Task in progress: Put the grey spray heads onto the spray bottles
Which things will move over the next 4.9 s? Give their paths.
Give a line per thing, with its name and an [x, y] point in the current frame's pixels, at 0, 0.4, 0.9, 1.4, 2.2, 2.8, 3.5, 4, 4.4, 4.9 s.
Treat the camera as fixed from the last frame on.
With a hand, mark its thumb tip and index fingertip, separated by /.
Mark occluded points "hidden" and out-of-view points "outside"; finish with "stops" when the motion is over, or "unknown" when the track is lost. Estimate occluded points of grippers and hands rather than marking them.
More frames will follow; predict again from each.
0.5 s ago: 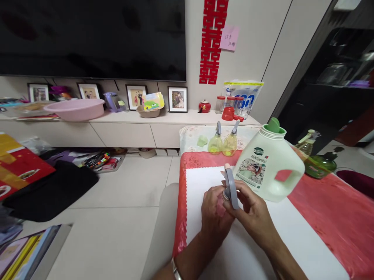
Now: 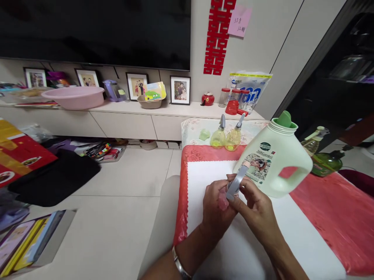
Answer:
pink translucent spray bottle: [223, 201] [224, 201] [225, 200] [225, 200] [225, 199] [225, 199] [225, 199] [227, 198] [247, 207] [245, 205]
grey spray head with pink trigger: [237, 181] [237, 184] [239, 183] [239, 181] [238, 181] [239, 180] [239, 181] [245, 179] [279, 173] [276, 170]
left hand: [236, 197]/[231, 186] [236, 195]/[231, 184] [240, 197]/[231, 183] [237, 197]/[230, 182] [237, 197]/[231, 184] [239, 197]/[231, 185] [240, 196]/[232, 184] [240, 201]/[225, 180] [237, 194]/[241, 189] [242, 206]/[243, 188]
right hand: [230, 193]/[229, 182] [227, 192]/[229, 179] [228, 193]/[229, 179] [227, 193]/[227, 181] [229, 194]/[226, 179] [228, 194]/[225, 179] [227, 192]/[225, 180] [235, 189]/[233, 179] [274, 188]/[262, 178] [271, 184]/[262, 173]

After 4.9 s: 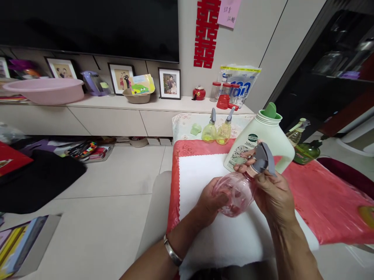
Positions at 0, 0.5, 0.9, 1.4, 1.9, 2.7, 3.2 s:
pink translucent spray bottle: [233, 194] [239, 190] [251, 198] [268, 193] [351, 199] [337, 164] [333, 160]
grey spray head with pink trigger: hidden [272, 165] [280, 165] [293, 181] outside outside [369, 138]
left hand: [230, 196]/[232, 179] [238, 204]/[224, 173] [235, 199]/[234, 177] [246, 215]/[228, 177] [244, 228]/[239, 188] [223, 178]/[224, 174] [219, 178]/[224, 174]
right hand: [257, 173]/[249, 164] [237, 189]/[243, 166] [243, 200]/[248, 173] [234, 200]/[248, 177] [265, 207]/[278, 189] [321, 167]/[342, 160] [321, 164]/[329, 158]

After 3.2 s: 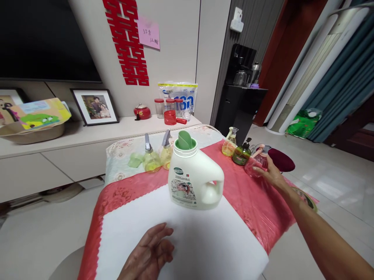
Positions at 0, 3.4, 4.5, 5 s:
yellow-green translucent spray bottle: [151, 162] [161, 234] stops
grey spray head with green trigger: [148, 142] [158, 214] [146, 222] [144, 225]
left hand: [148, 244]/[162, 224] [168, 233]/[161, 220] [166, 232]/[163, 227] [164, 234]/[161, 226]

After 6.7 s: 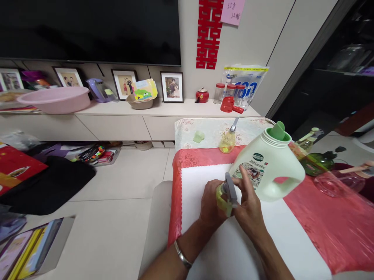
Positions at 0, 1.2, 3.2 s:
grey spray head with green trigger: [230, 189] [234, 188] [283, 194]
right hand: [229, 194]/[242, 166] [239, 194]/[238, 175] [268, 211]/[269, 194]

